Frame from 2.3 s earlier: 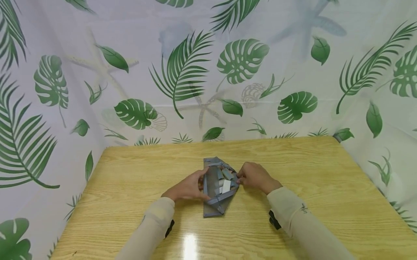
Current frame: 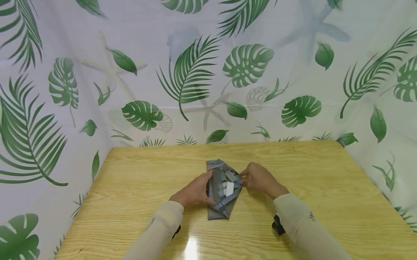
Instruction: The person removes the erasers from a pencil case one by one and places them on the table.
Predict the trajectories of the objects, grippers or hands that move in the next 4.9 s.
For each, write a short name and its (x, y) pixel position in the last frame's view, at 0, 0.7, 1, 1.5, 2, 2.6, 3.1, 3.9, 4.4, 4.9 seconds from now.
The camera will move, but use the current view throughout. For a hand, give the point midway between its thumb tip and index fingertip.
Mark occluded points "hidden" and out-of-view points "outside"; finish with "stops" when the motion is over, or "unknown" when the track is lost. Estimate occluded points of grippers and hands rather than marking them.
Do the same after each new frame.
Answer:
grey-green eraser: (230, 176) (230, 176) (230, 176) (230, 176) (229, 174) (229, 174) (229, 174) (232, 173) (245, 169) (258, 162)
right hand: (244, 175) (244, 164) (241, 167) (238, 171) (237, 172) (235, 173) (236, 174) (240, 173) (251, 168) (262, 161)

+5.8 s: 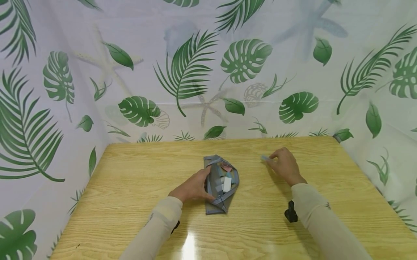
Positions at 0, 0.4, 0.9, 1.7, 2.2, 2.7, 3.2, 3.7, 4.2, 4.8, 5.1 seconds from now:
right hand: (269, 158) (271, 160) (271, 160) (272, 161) (272, 161) (272, 161) (273, 161) (273, 161) (269, 156) (261, 155) (257, 155)

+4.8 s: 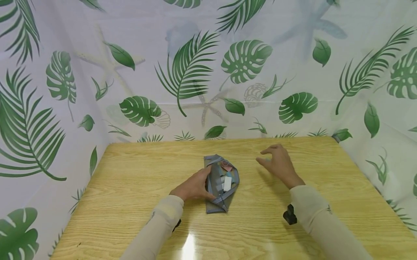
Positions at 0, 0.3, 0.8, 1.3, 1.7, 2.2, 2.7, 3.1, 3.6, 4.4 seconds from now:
right hand: (261, 155) (257, 155) (249, 158) (244, 162) (240, 166) (237, 170) (234, 176) (232, 178) stops

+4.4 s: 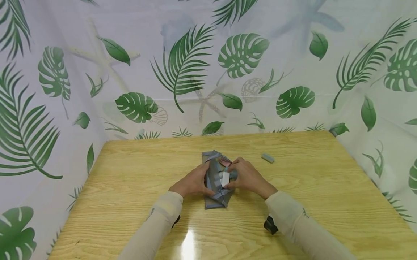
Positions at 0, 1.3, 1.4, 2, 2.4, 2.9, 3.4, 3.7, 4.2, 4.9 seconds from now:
white eraser: (225, 178) (225, 179) (225, 179) (225, 179) (225, 179) (225, 177) (228, 170) (234, 166) (245, 158) (253, 156)
right hand: (231, 176) (232, 176) (232, 176) (231, 177) (231, 177) (231, 174) (235, 169) (240, 165) (250, 158) (257, 156)

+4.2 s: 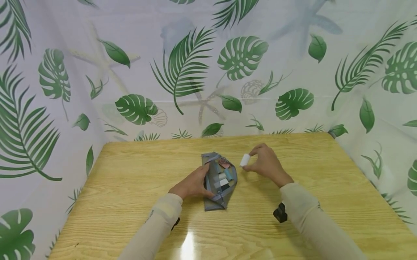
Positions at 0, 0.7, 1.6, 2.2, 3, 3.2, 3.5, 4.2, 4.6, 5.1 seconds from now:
white eraser: (245, 160) (253, 157) (255, 160) stops
right hand: (250, 159) (257, 157) (257, 159) (257, 160) (256, 160) (256, 160) (256, 158) (247, 155) (242, 160) (237, 168)

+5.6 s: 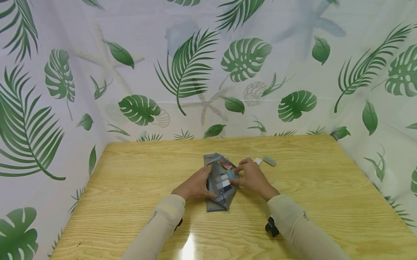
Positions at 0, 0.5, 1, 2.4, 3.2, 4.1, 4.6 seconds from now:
blue eraser: (230, 175) (230, 175) (230, 175) (232, 175) (232, 175) (243, 168) (254, 165)
right hand: (237, 173) (237, 173) (237, 175) (238, 174) (239, 174) (250, 166) (259, 163)

